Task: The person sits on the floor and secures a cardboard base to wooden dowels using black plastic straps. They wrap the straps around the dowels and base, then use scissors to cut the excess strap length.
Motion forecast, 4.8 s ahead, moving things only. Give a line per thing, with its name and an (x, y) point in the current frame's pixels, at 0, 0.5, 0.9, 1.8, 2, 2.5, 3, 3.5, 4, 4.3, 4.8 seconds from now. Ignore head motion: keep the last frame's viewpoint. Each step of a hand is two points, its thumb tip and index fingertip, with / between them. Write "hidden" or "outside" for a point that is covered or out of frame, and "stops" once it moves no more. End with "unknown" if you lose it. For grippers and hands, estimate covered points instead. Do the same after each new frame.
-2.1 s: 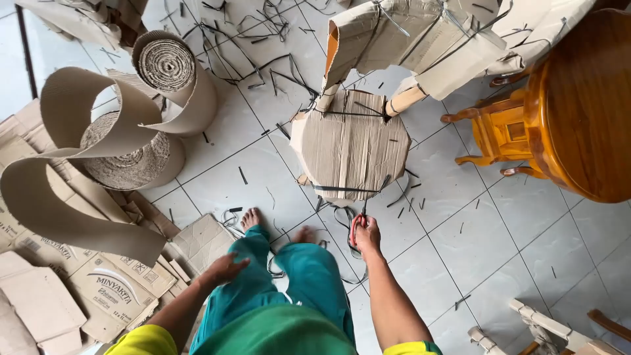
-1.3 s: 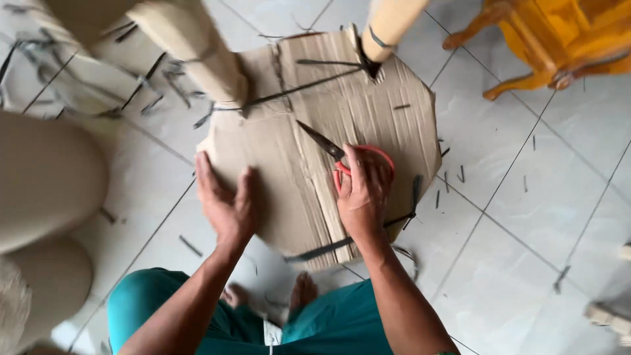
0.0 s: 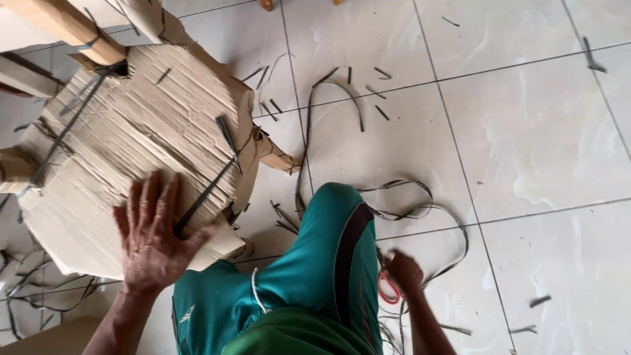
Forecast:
cardboard-wrapped wooden chair: (138, 158) (140, 150) (125, 144) (129, 169) (109, 180) (107, 181) (113, 178) (126, 169) (120, 167) stops
knotted black plastic strap: (205, 195) (206, 189) (200, 182) (150, 232) (138, 236) (148, 234) (156, 225) (137, 238) (127, 243) stops
left hand: (214, 234)/(175, 177) (228, 227)/(191, 175) (153, 206)/(98, 203) (49, 219)/(60, 213) (12, 251)/(46, 239) (82, 277)/(132, 255) (108, 267)/(143, 244) (80, 277)/(57, 267) (40, 284)/(22, 270) (49, 276)/(38, 266) (111, 236)/(110, 244)
right hand: (386, 260)/(390, 255) (210, 139)/(234, 99) (222, 90)/(251, 64) (212, 159)/(249, 139) (209, 159)/(246, 138) (212, 162)/(240, 143) (209, 164)/(236, 143) (212, 166)/(230, 147) (210, 164)/(236, 145) (209, 163)/(242, 145) (209, 165)/(243, 144)

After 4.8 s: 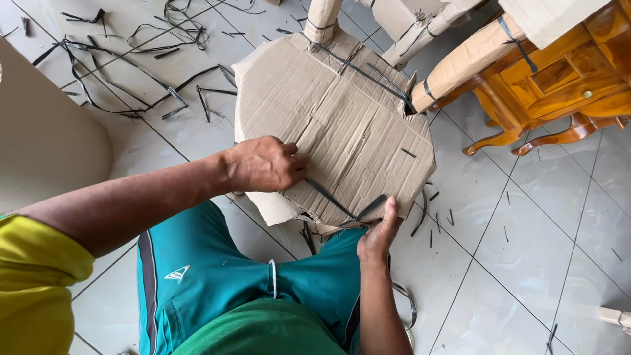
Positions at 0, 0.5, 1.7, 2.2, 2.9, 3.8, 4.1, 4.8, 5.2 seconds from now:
knotted black plastic strap: (314, 183) (317, 184) (327, 155) (326, 170) (344, 191) (351, 169) (347, 173) (359, 187) (328, 186)
short black strap offcut: (386, 79) (386, 79) (349, 87) (351, 117) (401, 153) stops
left hand: (298, 166)/(293, 170) (305, 163)/(302, 169) (324, 142)/(314, 139) (315, 159)/(312, 151) (350, 202)/(350, 196) (367, 172)/(364, 182) (372, 180)/(370, 184) (376, 196)/(375, 197) (398, 220)/(401, 221)
right hand: (392, 194)/(404, 197) (376, 119)/(396, 98) (353, 98)/(341, 85) (368, 131)/(359, 118) (386, 181)/(389, 188) (409, 220)/(403, 227) (425, 216)/(415, 222) (438, 211)/(419, 211) (428, 226)/(424, 209)

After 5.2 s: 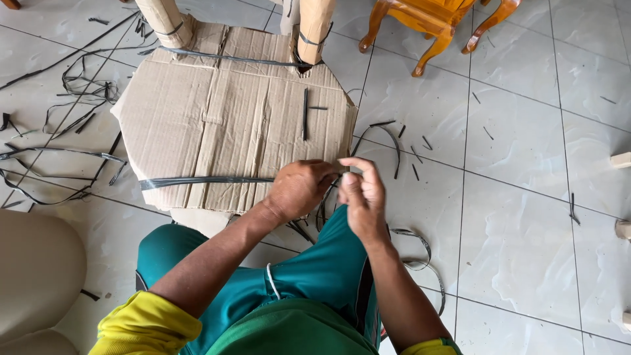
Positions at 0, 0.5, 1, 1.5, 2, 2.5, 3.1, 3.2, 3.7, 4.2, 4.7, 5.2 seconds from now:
left hand: (330, 179)/(334, 179) (337, 178)/(329, 190) (322, 172)/(317, 175) (327, 175)/(324, 176) (315, 151)/(313, 136) (332, 176)/(334, 178) (310, 141)/(309, 145) (315, 141)/(308, 132) (326, 192)/(317, 182) (311, 181)/(298, 188) (316, 157)/(314, 184) (320, 172)/(308, 177)
right hand: (348, 174)/(342, 159) (350, 169)/(351, 153) (347, 186)/(342, 193) (333, 178)/(331, 178) (332, 175)/(326, 179) (334, 173)/(329, 181) (324, 172)/(318, 169) (323, 173)/(319, 174) (332, 174)/(329, 178) (341, 183)/(345, 194) (331, 142)/(325, 157) (353, 169)/(351, 184)

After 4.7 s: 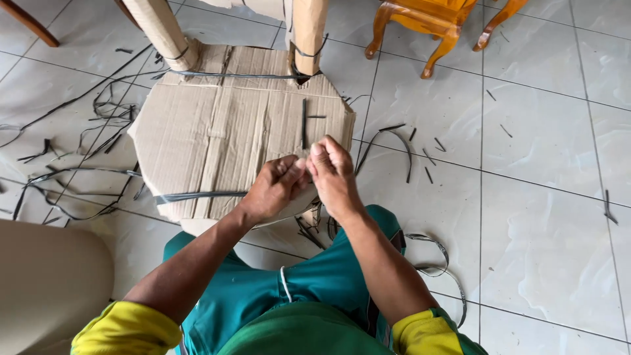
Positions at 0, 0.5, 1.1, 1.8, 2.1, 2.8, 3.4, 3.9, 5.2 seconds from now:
left hand: (303, 160)/(304, 186) (312, 174)/(302, 180) (312, 187)/(310, 182) (304, 171)/(307, 175) (307, 177)/(309, 180) (298, 182)/(300, 149) (310, 191)/(304, 179) (306, 185)/(302, 185) (300, 192)/(294, 193)
right hand: (318, 145)/(313, 159) (345, 169)/(344, 184) (310, 165)/(312, 174) (336, 171)/(331, 173) (316, 166)/(310, 165) (309, 180)/(305, 178) (311, 178)/(312, 180) (310, 178)/(311, 177) (312, 181)/(313, 185)

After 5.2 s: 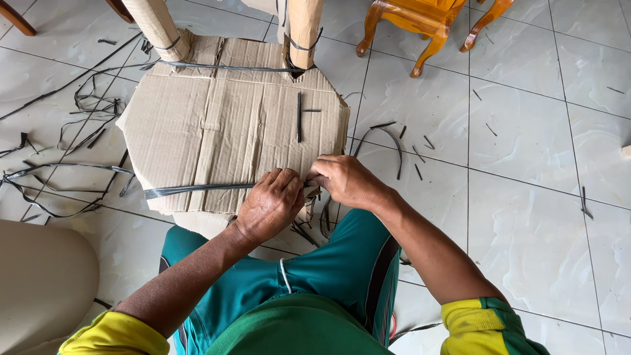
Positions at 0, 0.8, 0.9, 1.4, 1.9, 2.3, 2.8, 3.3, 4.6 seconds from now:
knotted black plastic strap: (232, 185) (232, 186) (233, 187) (234, 188) (232, 187) (235, 185) (229, 185) (269, 180) (232, 195)
left hand: (302, 187)/(296, 189) (296, 196)/(294, 199) (299, 195)/(294, 195) (290, 200)/(294, 198) (301, 190)/(298, 195) (303, 203)/(302, 195) (297, 179)/(289, 185) (258, 172)/(258, 167) (231, 189)/(232, 164)
right hand: (313, 177)/(315, 181) (313, 168)/(316, 174) (312, 165)/(316, 173) (308, 161)/(315, 168) (323, 161)/(321, 174) (309, 165)/(313, 174) (317, 162)/(312, 170) (321, 137)/(318, 132) (346, 203)/(347, 184)

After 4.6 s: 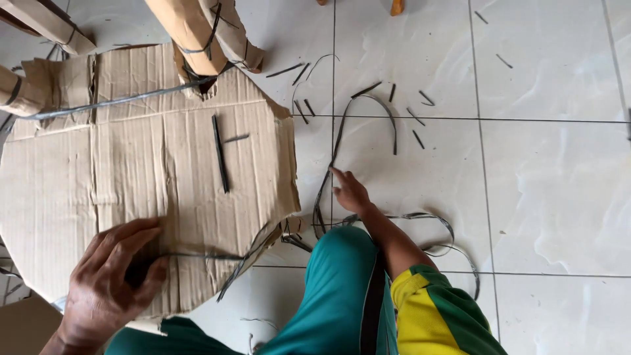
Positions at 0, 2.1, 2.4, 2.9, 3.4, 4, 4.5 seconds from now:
knotted black plastic strap: (177, 255) (143, 254) stops
left hand: (165, 262)/(154, 233) (87, 253)/(96, 254) (32, 317)/(44, 313) (115, 284)/(132, 269) (25, 275)/(40, 278) outside outside
right hand: (335, 190)/(332, 168) (294, 154)/(300, 130) (206, 181)/(195, 152) (181, 236)/(174, 243) (248, 92)/(245, 93) (180, 132)/(174, 120) (11, 229)/(22, 246)

